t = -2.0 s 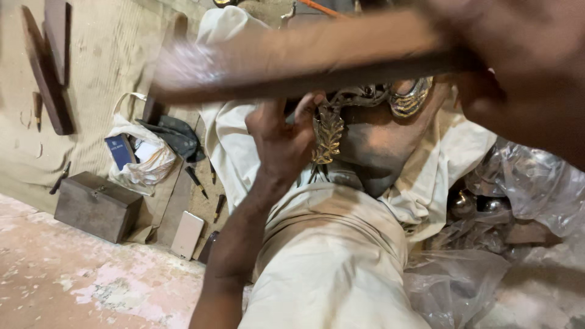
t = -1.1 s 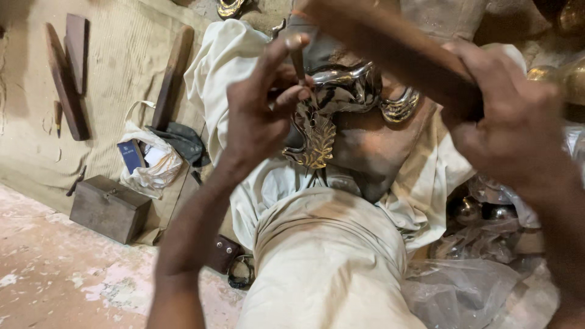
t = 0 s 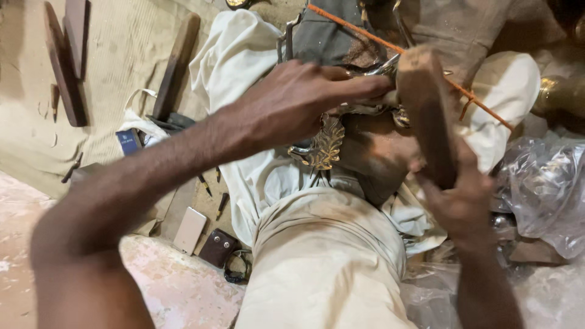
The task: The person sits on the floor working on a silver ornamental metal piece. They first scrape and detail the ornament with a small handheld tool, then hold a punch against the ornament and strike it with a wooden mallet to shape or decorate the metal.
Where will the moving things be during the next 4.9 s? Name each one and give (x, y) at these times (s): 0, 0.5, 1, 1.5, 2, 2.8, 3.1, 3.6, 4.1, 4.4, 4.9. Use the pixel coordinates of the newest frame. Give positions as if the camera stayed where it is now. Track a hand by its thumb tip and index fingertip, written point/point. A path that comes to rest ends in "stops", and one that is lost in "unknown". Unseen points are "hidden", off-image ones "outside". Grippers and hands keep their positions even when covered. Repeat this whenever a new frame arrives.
flat wooden mallet stick: (430, 123) (371, 76) (316, 108) (331, 99) (462, 62) (460, 141) (407, 121) (415, 113) (455, 116) (415, 145) (410, 152)
small metal punch: (370, 99) hidden hidden hidden (265, 76) (366, 111) (352, 103) (346, 94) (362, 100) (368, 105) (374, 121)
left hand: (327, 101)/(391, 77) (306, 103)/(296, 78) (303, 121)/(272, 97) (304, 108)/(260, 91) (298, 103)/(262, 56) (323, 113)/(386, 92) (321, 109)/(368, 83) (324, 107)/(365, 69) (329, 110)/(385, 76) (336, 117)/(391, 87) (327, 110)/(395, 107)
right hand: (412, 170)/(458, 139) (461, 103)/(454, 32) (409, 108)/(358, 52) (424, 101)/(370, 37) (439, 133)/(484, 95) (401, 173)/(439, 160) (420, 170)/(458, 140) (429, 175)/(462, 134) (413, 181)/(449, 146) (392, 198)/(425, 168) (387, 200)/(417, 173)

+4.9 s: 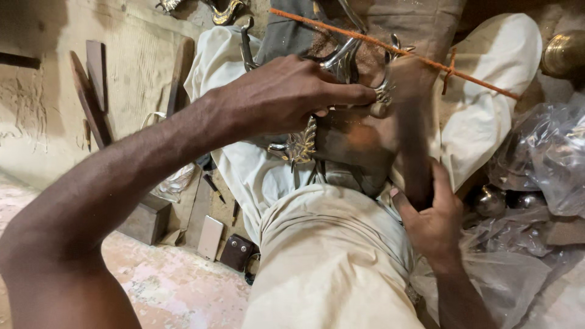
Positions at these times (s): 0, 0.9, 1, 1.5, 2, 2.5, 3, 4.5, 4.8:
flat wooden mallet stick: (413, 137) (372, 56) (355, 41) (314, 82) (312, 106) (342, 81) (436, 80) (424, 118) (441, 65)
small metal punch: (358, 110) (303, 85) (294, 85) hidden hidden hidden (342, 93) (358, 110) (337, 79)
left hand: (311, 106)/(376, 92) (307, 97)/(300, 64) (302, 102)/(289, 81) (301, 113)/(273, 99) (297, 124)/(283, 112) (286, 107)/(252, 78) (299, 111)/(344, 72) (313, 100)/(371, 95) (308, 94)/(339, 60)
right hand: (394, 190)/(424, 158) (453, 98)/(452, 34) (446, 88)/(427, 27) (402, 82)/(367, 20) (411, 95)/(357, 39) (438, 115)/(423, 55) (406, 147)/(449, 114) (396, 179)/(432, 152) (426, 140)/(463, 89)

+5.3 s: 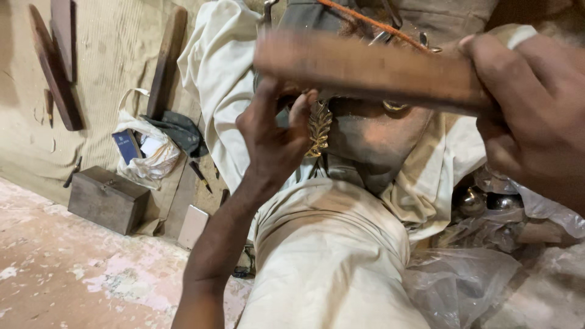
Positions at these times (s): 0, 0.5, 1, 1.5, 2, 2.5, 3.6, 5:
flat wooden mallet stick: (384, 73) (413, 50) (390, 63) (462, 98) (416, 124) (497, 97) (337, 25) (397, 64)
small metal punch: (326, 77) (301, 81) (308, 81) (354, 88) (357, 83) (358, 86) (289, 85) (324, 86)
left hand: (302, 94)/(291, 68) (311, 96)/(294, 57) (312, 96)/(303, 55) (320, 99)/(365, 62) (313, 94)/(366, 59) (321, 95)/(379, 62) (307, 103)/(284, 80) (303, 106)/(325, 69)
right hand: (491, 108)/(473, 47) (469, 96)/(491, 46) (472, 99)/(470, 35) (427, 156)/(459, 123) (405, 176)/(436, 142) (438, 149)/(460, 137) (463, 40)/outside (472, 116)/(475, 63)

